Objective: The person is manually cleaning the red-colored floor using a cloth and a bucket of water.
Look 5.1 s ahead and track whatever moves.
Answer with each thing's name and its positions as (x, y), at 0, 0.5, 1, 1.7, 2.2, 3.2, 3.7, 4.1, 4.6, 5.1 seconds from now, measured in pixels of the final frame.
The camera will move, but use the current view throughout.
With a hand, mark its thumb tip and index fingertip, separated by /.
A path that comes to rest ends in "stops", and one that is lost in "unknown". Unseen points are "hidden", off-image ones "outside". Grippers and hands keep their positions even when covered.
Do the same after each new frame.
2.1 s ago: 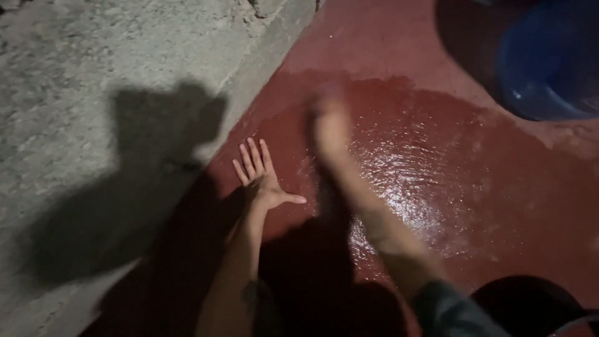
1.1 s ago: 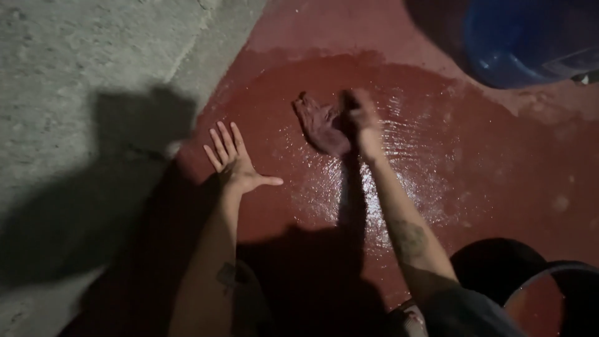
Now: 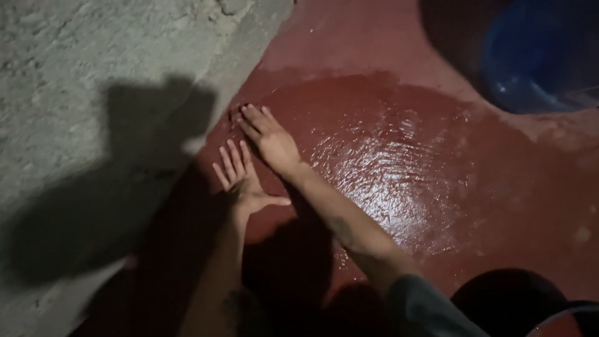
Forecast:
wet maroon cloth: (245, 120) (338, 73) (387, 54) (356, 98) (335, 112) (309, 94) (439, 179) outside outside outside
left hand: (289, 201)/(237, 139) (290, 200)/(237, 139) (291, 202)/(238, 142) (291, 202)/(240, 142) (290, 202)/(242, 141) (292, 197)/(243, 135) (320, 194)/(310, 130) outside outside outside
right hand: (253, 136)/(238, 116) (340, 77)/(339, 68) (383, 57)/(389, 45) (357, 104)/(360, 86) (343, 116)/(332, 106) (314, 87)/(300, 80) (433, 174)/(404, 156) outside outside outside

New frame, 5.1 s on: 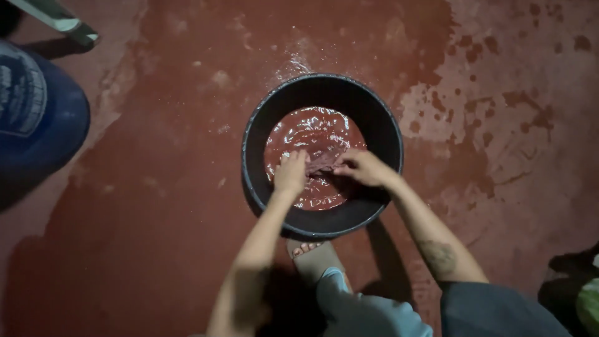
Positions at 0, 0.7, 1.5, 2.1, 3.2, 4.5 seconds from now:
wet maroon cloth: (323, 161) (309, 162) (323, 129) (298, 160) (307, 168) (334, 165)
left hand: (301, 176)/(304, 157) (297, 148)/(282, 152) (294, 125)/(288, 114) (314, 180)/(313, 161) (288, 207)/(285, 191) (332, 151)/(334, 144)
right hand: (338, 169)/(337, 160) (310, 171)/(317, 158) (370, 138)/(376, 133) (307, 199)/(295, 151) (345, 196)/(342, 193) (339, 168)/(347, 154)

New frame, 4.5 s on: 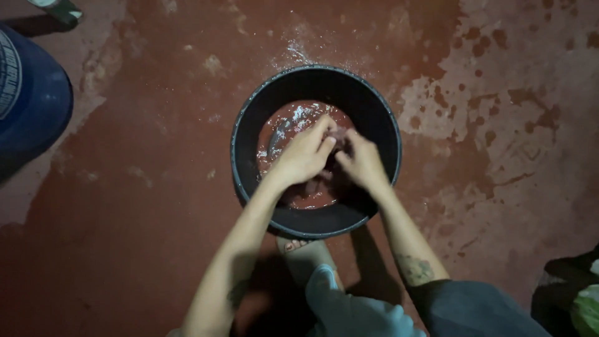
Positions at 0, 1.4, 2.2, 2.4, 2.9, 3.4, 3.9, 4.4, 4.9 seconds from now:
wet maroon cloth: (332, 152) (314, 138) (311, 165) (266, 148) (72, 280) (95, 262) (111, 144) (64, 204) (69, 334)
left hand: (332, 138)/(333, 130) (314, 125)/(321, 134) (313, 145)/(293, 131) (252, 148)/(237, 130) (44, 278)/outside (109, 306)/(39, 271) (114, 305)/(43, 267) (112, 309)/(37, 277) (55, 295)/(34, 282)
right hand: (337, 154)/(345, 140) (327, 131)/(319, 138) (324, 168)/(321, 153) (279, 165)/(285, 150) (94, 264)/(98, 219) (126, 272)/(91, 270) (126, 162)/(118, 148) (61, 197)/(61, 192) outside

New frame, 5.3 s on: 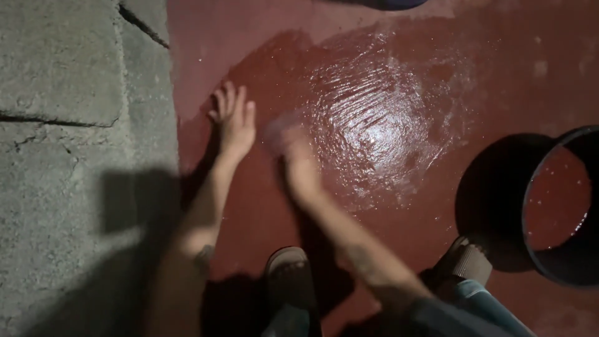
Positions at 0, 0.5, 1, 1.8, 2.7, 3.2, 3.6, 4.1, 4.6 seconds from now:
wet maroon cloth: (283, 133) (358, 91) (322, 106) (308, 163) (265, 44) (333, 118) (323, 114) (302, 30) (308, 61)
left hand: (251, 103)/(242, 86) (267, 117)/(248, 91) (276, 103)/(257, 74) (279, 116)/(274, 91) (277, 121)/(267, 93) stops
right hand: (294, 144)/(286, 135) (366, 94)/(362, 83) (336, 118)/(345, 109) (326, 173)/(314, 153) (288, 56)/(269, 23) (341, 128)/(339, 104) (341, 131)/(329, 106) (319, 45)/(313, 17) (329, 73)/(316, 40)

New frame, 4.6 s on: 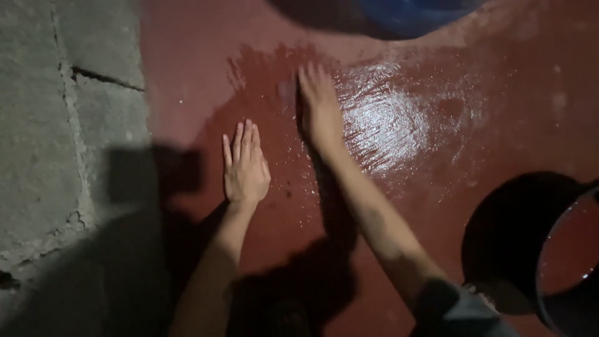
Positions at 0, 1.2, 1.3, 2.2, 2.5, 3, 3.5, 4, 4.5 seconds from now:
wet maroon cloth: (295, 89) (393, 111) (411, 105) (298, 117) (311, 165) (290, 223) (288, 175) (282, 161) (308, 135)
left hand: (262, 155)/(252, 125) (266, 151)/(253, 123) (267, 151)/(253, 122) (272, 149)/(264, 123) (270, 148)/(261, 122) (268, 150)/(261, 124) (271, 149)/(263, 122) (267, 153)/(261, 125) (261, 150)/(252, 125)
right hand: (317, 102)/(303, 67) (402, 114)/(383, 111) (413, 124)/(417, 105) (309, 138)/(304, 110) (324, 175)/(319, 151) (318, 221)/(306, 205) (296, 190)/(288, 168) (288, 174)/(285, 158) (312, 140)/(306, 126)

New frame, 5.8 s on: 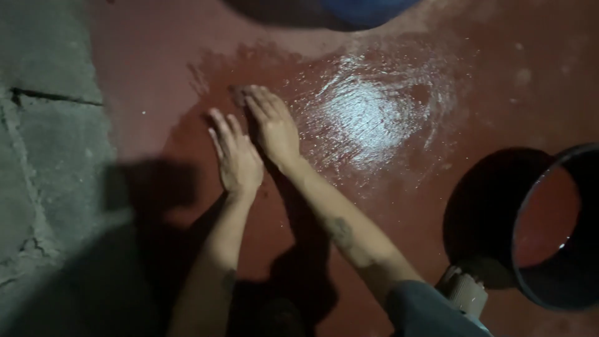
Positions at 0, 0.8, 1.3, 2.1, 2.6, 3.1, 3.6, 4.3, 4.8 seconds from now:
wet maroon cloth: (243, 96) (331, 128) (252, 178) (260, 166) (352, 103) (296, 123) (295, 172) (268, 128) (297, 85)
left hand: (248, 136)/(227, 115) (240, 132)/(225, 110) (238, 140)/(236, 118) (220, 168)/(206, 144) (210, 171)/(195, 146) (209, 174)/(191, 145) (211, 172)/(193, 143) (217, 172)/(196, 141) (211, 177)/(191, 147)
right hand: (261, 116)/(251, 93) (350, 144)/(347, 137) (254, 181)/(246, 165) (268, 197)/(247, 173) (339, 119)/(356, 98) (298, 141)/(287, 130) (305, 189)/(295, 177) (275, 151)/(264, 131) (303, 105)/(293, 91)

